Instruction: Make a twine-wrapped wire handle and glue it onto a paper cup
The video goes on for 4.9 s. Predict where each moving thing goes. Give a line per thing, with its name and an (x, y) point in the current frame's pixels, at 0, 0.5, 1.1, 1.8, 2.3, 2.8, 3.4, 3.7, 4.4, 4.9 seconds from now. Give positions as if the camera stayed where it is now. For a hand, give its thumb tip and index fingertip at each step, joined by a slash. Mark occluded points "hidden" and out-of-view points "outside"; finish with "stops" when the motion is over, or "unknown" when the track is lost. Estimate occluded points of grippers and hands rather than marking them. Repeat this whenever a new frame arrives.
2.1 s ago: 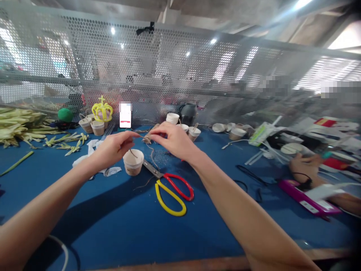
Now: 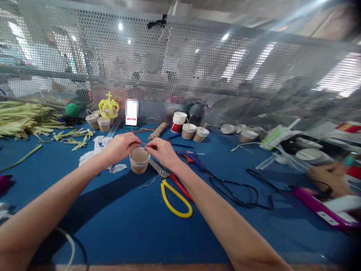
burlap-wrapped paper cup with white rim: (139, 160) (139, 160) (140, 161) (148, 157) (157, 161) stops
twine-wrapped wire handle: (143, 145) (143, 144) (142, 144) (149, 143) (159, 148) (160, 150) (160, 152) (161, 154) stops
left hand: (139, 143)/(141, 145) (138, 144)/(141, 146) (131, 162)/(136, 156) (139, 162)/(141, 157) (146, 168)/(145, 165) (149, 172)/(147, 169) stops
right hand: (146, 148)/(145, 149) (147, 149)/(146, 150) (147, 148)/(147, 150) (154, 144)/(151, 146) (166, 147)/(162, 150) (167, 149)/(163, 151) (169, 149)/(164, 152) (169, 151)/(162, 148) (169, 155)/(165, 157) (167, 155)/(163, 156)

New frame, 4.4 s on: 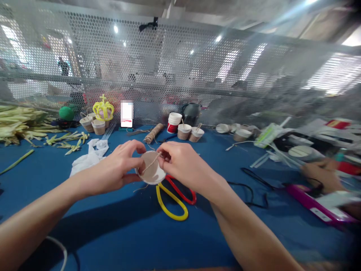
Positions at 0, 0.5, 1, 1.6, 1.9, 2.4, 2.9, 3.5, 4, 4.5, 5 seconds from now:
twine-wrapped wire handle: (153, 160) (153, 157) (151, 157) (147, 165) (156, 158) (154, 161) (154, 160) (156, 159) (156, 159) (155, 159) (155, 153)
left hand: (142, 176)/(141, 174) (142, 175)/(141, 173) (143, 178)/(142, 175) (144, 181)/(146, 176) (143, 181)/(142, 178) (141, 178)/(142, 178) (141, 177)/(143, 177) (144, 175)/(144, 174) (143, 175)/(145, 174) (142, 174)/(143, 178) (134, 144)/(128, 144)
right hand: (161, 157)/(158, 159) (160, 157)/(155, 158) (153, 163)/(146, 156) (151, 166)/(145, 170) (164, 155)/(159, 150) (160, 160)/(162, 165) (160, 159)/(162, 165) (164, 156)/(163, 161) (164, 157)/(162, 160) (163, 157)/(161, 160) (164, 155)/(164, 159)

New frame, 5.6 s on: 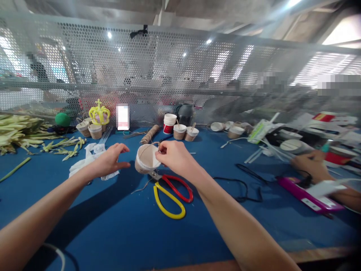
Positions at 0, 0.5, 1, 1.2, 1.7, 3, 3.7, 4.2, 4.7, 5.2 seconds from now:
burlap-wrapped paper cup with white rim: (147, 159) (142, 162) (144, 163) (145, 164) (144, 163) (146, 164) (148, 165) (148, 165) (146, 161) (137, 154)
twine-wrapped wire handle: (150, 145) (146, 143) (147, 143) (148, 144) (148, 143) (162, 165) (163, 167) (163, 166) (157, 162) (147, 169)
left hand: (132, 163)/(130, 154) (146, 177)/(144, 147) (147, 182)/(149, 150) (149, 184)/(150, 150) (146, 183)/(150, 149) (143, 175)/(146, 142) (146, 175)/(149, 143) (145, 174)/(149, 145) (146, 171)/(145, 142) (142, 161)/(130, 135)
right hand: (159, 153)/(159, 156) (153, 149)/(153, 145) (155, 151)/(161, 160) (155, 152)/(163, 161) (156, 151)/(164, 162) (156, 155)/(159, 163) (160, 155)/(162, 160) (158, 153)/(160, 159) (151, 154)/(155, 148) (136, 181)/(132, 169)

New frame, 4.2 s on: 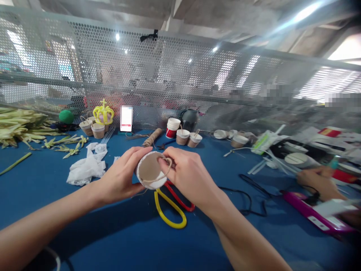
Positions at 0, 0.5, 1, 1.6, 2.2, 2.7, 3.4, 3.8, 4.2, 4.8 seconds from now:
burlap-wrapped paper cup with white rim: (152, 170) (150, 166) (141, 159) (143, 160) (150, 168) (151, 170) (151, 172) (149, 169) (150, 170) (150, 178)
twine-wrapped wire handle: (167, 172) (162, 168) (151, 174) (151, 174) (156, 162) (157, 164) (162, 168) (159, 163) (160, 164) (155, 148)
left hand: (148, 179)/(154, 150) (149, 176)/(150, 147) (145, 166)/(136, 139) (142, 165)/(139, 140) (153, 187)/(153, 154) (153, 188)/(155, 156) (152, 187)/(155, 158) (150, 186)/(152, 156) (149, 186)/(152, 156) (144, 187)/(157, 163)
right hand: (162, 158)/(164, 165) (156, 159)/(159, 153) (139, 186)/(135, 173) (141, 178)/(135, 176) (158, 159)/(158, 159) (160, 160)/(161, 165) (158, 161)/(158, 164) (153, 165)/(155, 158) (154, 157)/(156, 162) (163, 152)/(160, 154)

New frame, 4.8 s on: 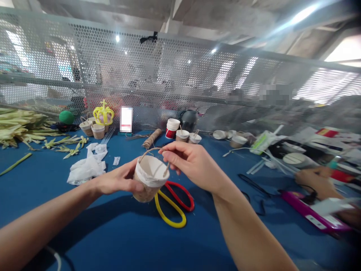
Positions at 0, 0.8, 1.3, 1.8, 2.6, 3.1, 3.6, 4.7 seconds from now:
burlap-wrapped paper cup with white rim: (150, 178) (152, 176) (152, 169) (152, 168) (151, 166) (149, 167) (145, 165) (142, 165)
twine-wrapped wire handle: (155, 148) (158, 152) (165, 157) (169, 168) (166, 165) (161, 165) (155, 149) (149, 140)
left hand: (145, 187)/(157, 163) (146, 190)/(158, 162) (146, 188)/(155, 152) (145, 184)/(156, 151) (151, 188)/(154, 148) (150, 183)/(150, 150) (150, 181)/(148, 153) (146, 175)/(146, 155)
right hand: (164, 152)/(160, 155) (166, 155)/(163, 159) (163, 159)/(163, 148) (160, 161)/(162, 166) (159, 159)/(160, 163) (157, 159)/(159, 165) (154, 157)/(156, 143) (156, 156)/(154, 159)

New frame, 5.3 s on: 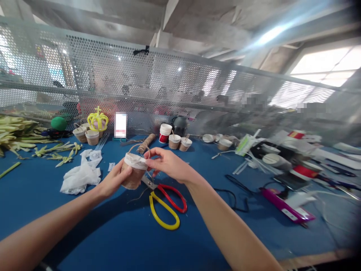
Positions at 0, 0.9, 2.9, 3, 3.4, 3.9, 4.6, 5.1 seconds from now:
burlap-wrapped paper cup with white rim: (134, 170) (184, 127) hidden hidden hidden (174, 131) stops
twine-wrapped wire handle: (141, 144) (188, 116) hidden hidden hidden hidden (174, 123) (174, 123)
red paper cup with white rim: (166, 129) (166, 129) hidden hidden (161, 126) (158, 114) (130, 161) (142, 180)
left hand: (133, 165)/(139, 160) (129, 158)/(134, 161) (135, 163)/(137, 164) (135, 164)/(137, 165) (137, 168)/(138, 167) (137, 167)/(138, 166) (145, 175)/(140, 159) (143, 177)/(143, 169)
right hand: (144, 161)/(145, 159) (184, 127)/(190, 127) unknown

